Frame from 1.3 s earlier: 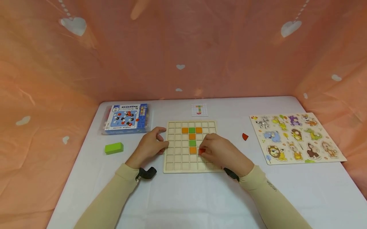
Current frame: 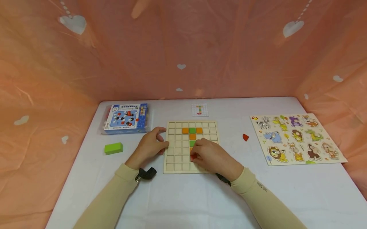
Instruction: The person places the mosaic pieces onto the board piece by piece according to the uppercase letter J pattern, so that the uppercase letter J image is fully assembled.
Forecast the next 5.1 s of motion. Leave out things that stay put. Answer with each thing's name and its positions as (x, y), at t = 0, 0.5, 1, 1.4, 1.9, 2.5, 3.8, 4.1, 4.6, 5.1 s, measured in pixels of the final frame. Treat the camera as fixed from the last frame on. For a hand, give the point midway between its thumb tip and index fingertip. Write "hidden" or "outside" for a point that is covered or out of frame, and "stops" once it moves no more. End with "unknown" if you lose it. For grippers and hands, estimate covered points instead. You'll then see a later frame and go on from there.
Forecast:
red quarter-circle mosaic piece: (245, 137) (245, 137) (245, 137) (245, 137) (245, 137) (245, 137) (246, 137) (246, 137) (226, 137) (198, 145)
right hand: (192, 160) (192, 160) (192, 159) (192, 159) (192, 159) (196, 154) (244, 140) (244, 140) (225, 139) (197, 148)

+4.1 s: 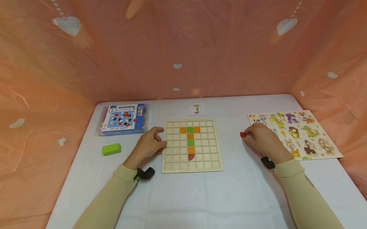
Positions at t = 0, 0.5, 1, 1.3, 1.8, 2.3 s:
red quarter-circle mosaic piece: (243, 135) (223, 135) (196, 144) (187, 151) (183, 156) (184, 156)
right hand: (242, 138) (222, 137) (195, 147) (186, 155) (182, 159) (182, 158)

